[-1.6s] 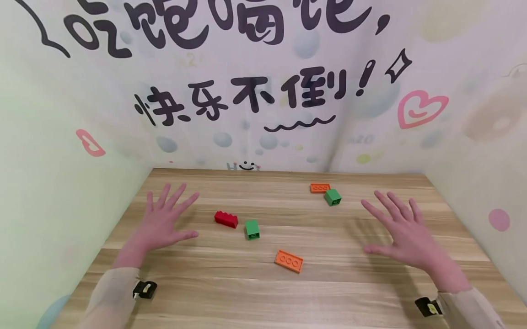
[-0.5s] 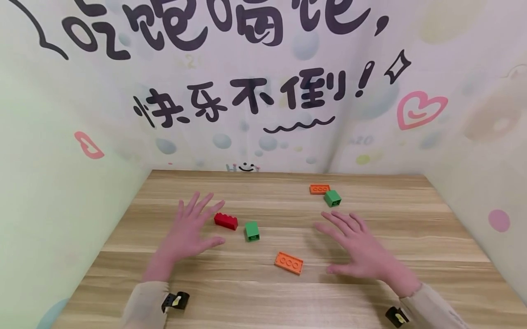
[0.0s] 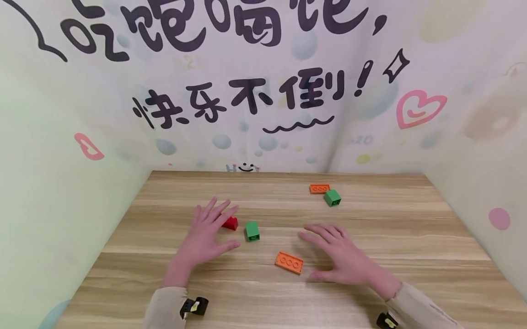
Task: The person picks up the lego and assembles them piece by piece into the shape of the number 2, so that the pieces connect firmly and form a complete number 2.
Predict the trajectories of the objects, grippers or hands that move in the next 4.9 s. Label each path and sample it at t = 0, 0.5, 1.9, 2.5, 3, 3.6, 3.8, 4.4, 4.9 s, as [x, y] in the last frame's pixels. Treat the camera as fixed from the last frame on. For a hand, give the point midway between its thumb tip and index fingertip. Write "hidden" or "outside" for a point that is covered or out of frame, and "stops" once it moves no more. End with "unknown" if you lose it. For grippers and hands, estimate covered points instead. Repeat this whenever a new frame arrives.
flat orange lego plate: [289, 262] [289, 262] [291, 257] [292, 250] [294, 248] [295, 245] [294, 243] stops
left hand: [238, 224] [244, 228] [253, 231] [253, 229] [253, 227] [253, 228] [253, 228] [253, 228] [257, 231]
right hand: [303, 255] [293, 261] [296, 259] [299, 250] [299, 246] [300, 240] stops

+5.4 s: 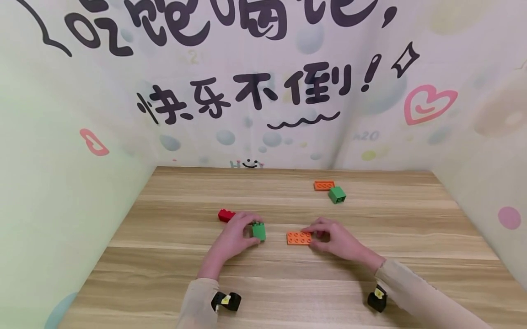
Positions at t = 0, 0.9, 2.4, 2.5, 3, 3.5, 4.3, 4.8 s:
flat orange lego plate: [299, 239] [298, 238] [295, 236] [295, 236] [292, 237] stops
green square lego brick: [259, 231] [259, 229] [267, 226] [268, 226] [273, 226] [275, 227] [278, 229] [280, 230]
left hand: [261, 231] [260, 229] [268, 225] [269, 225] [274, 224] [275, 225] [279, 228] [280, 229]
right hand: [305, 237] [304, 238] [300, 236] [299, 236] [297, 237] [295, 237] stops

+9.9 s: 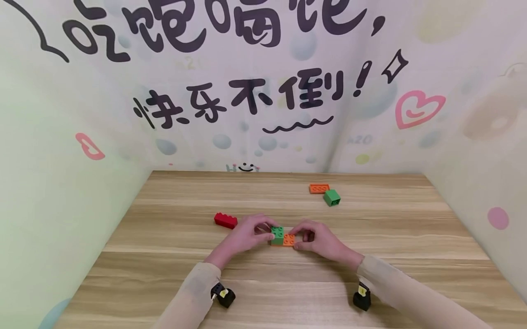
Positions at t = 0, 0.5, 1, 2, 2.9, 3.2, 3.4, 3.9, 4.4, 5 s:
left hand: [277, 232] [276, 232] [276, 232] [251, 217] [223, 211] [222, 214] [222, 215] [220, 219] [218, 226] [216, 228]

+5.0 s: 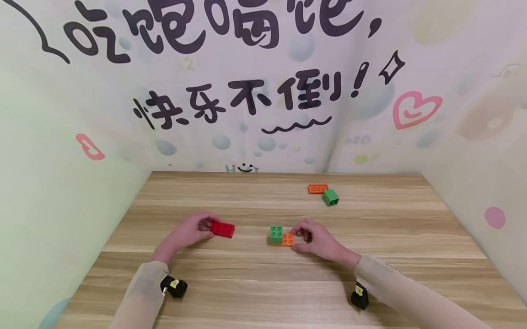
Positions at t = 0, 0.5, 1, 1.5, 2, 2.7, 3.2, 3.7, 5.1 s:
long red lego brick: [222, 228] [221, 229] [223, 225] [229, 216] [239, 213] [256, 214] [267, 217] [275, 220] [281, 227]
left hand: [215, 227] [214, 228] [216, 225] [222, 216] [232, 212] [249, 214] [260, 217] [267, 221] [274, 227]

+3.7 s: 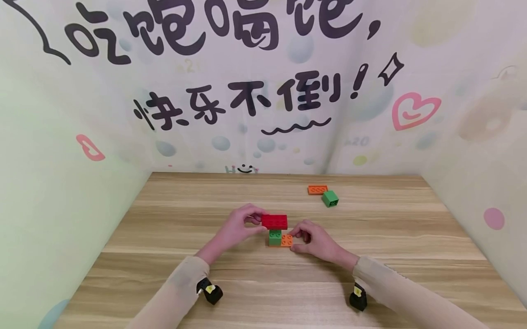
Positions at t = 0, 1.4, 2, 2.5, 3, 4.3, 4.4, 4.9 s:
long red lego brick: [274, 221] [280, 228] stops
left hand: [267, 222] [273, 228] stops

